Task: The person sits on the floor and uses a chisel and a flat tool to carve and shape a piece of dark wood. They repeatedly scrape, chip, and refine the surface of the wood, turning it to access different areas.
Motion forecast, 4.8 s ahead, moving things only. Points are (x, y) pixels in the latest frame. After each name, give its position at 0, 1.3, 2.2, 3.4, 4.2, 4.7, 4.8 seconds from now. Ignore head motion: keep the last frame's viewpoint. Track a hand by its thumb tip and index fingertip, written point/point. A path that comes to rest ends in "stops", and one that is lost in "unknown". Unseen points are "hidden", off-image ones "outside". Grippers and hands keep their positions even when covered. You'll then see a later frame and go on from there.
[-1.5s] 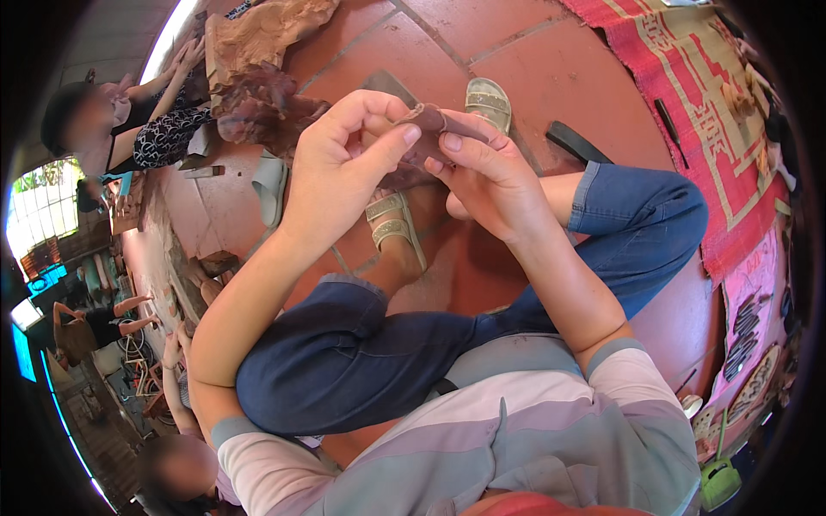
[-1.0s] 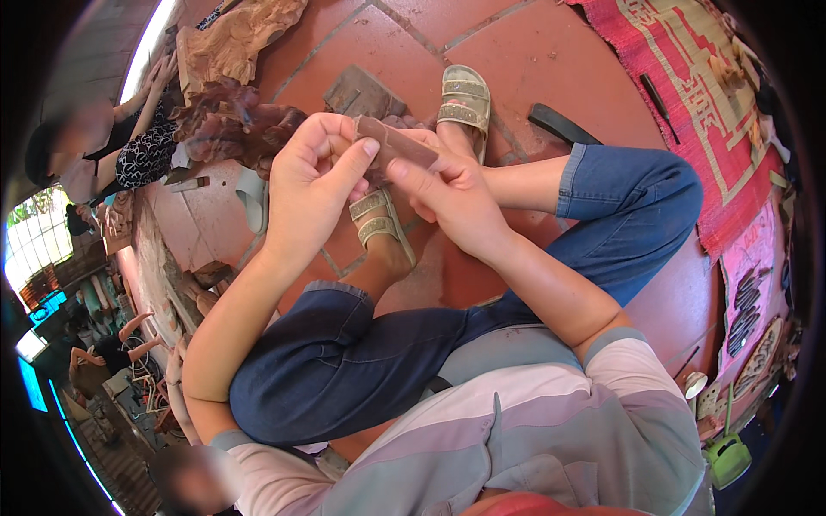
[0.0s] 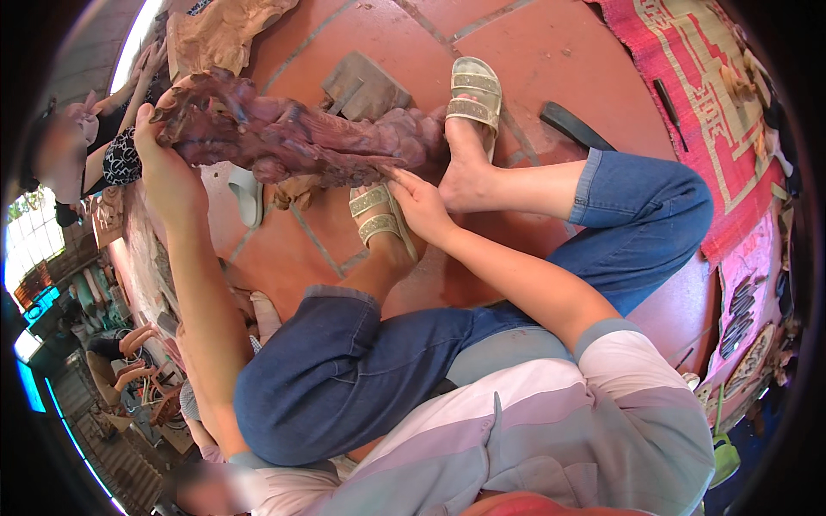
folded brown sandpaper: (386, 173) (405, 152) (407, 158) (401, 154) (388, 170) stops
left hand: (161, 127)/(152, 108) (169, 86)/(227, 74) (161, 98)/(217, 78) (179, 78)/(219, 70) (181, 105)/(186, 86) (181, 97)/(187, 78) (183, 99)/(189, 82)
right hand: (392, 182)/(383, 170) (404, 159)/(397, 159) (405, 162)/(397, 161) (402, 161)/(395, 162) (388, 171)/(375, 178) (387, 170)/(380, 185) (387, 169)/(381, 183)

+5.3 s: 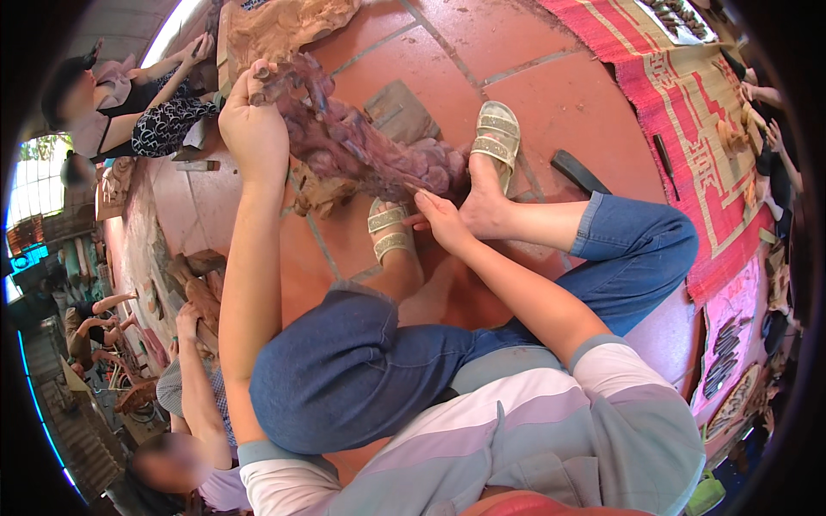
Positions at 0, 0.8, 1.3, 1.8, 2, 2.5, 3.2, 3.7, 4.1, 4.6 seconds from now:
dark reddish wood carving: (355, 142) (350, 141) (350, 152) (350, 152) (349, 156) (349, 157) (348, 156) (348, 163) stops
folded brown sandpaper: (412, 188) (409, 188) (421, 175) (423, 169) (428, 181) (426, 178) (423, 172) (427, 177) (424, 173) (432, 173)
left hand: (252, 62)/(269, 51) (257, 66)/(277, 73) (278, 55)/(296, 66) (283, 49)/(299, 60) (280, 56)/(297, 66) (284, 54)/(302, 65) (283, 47)/(304, 57) (282, 55)/(302, 65) stops
right hand: (415, 188)/(406, 205) (413, 196)/(399, 195) (424, 181)/(413, 181) (424, 178)/(415, 173) (428, 185)/(420, 177) (427, 184)/(416, 186) (422, 176)/(415, 180) (425, 182)/(419, 179) (424, 180)/(419, 174) (431, 177)/(423, 176)

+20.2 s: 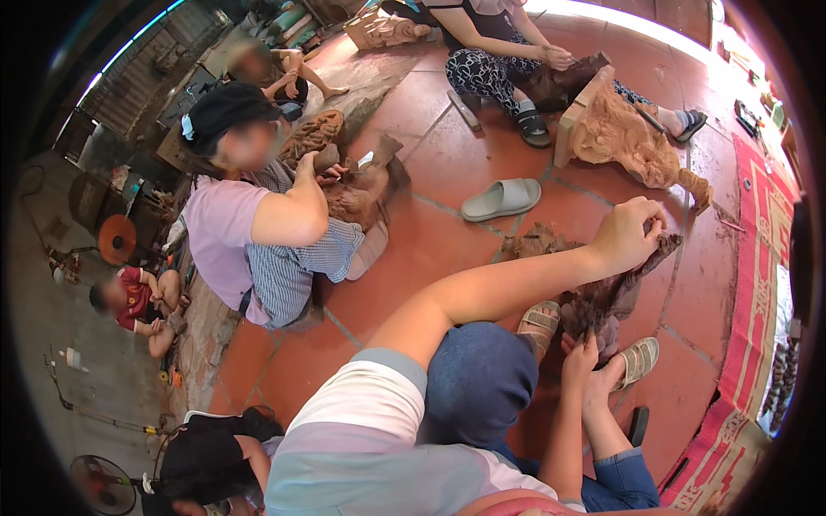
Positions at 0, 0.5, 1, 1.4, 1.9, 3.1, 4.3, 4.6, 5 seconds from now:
folded brown sandpaper: (589, 330) (579, 323) (568, 315) (572, 321) (587, 332) (575, 319) (579, 324) (579, 328) (597, 331)
left hand: (657, 224)/(659, 225) (656, 226)/(660, 221) (628, 210)/(634, 206) (633, 212)/(638, 208) (653, 224)/(656, 222) (636, 202)/(642, 194) (639, 207)/(643, 193) (639, 214)/(642, 200) (641, 204)/(642, 190)
right hand: (582, 338)/(587, 324) (574, 338)/(573, 331) (563, 324)/(570, 309) (567, 331)/(572, 319) (579, 341)/(583, 328) (569, 334)/(575, 318) (574, 332)/(579, 316) (574, 350)/(579, 332) (599, 356)/(601, 335)

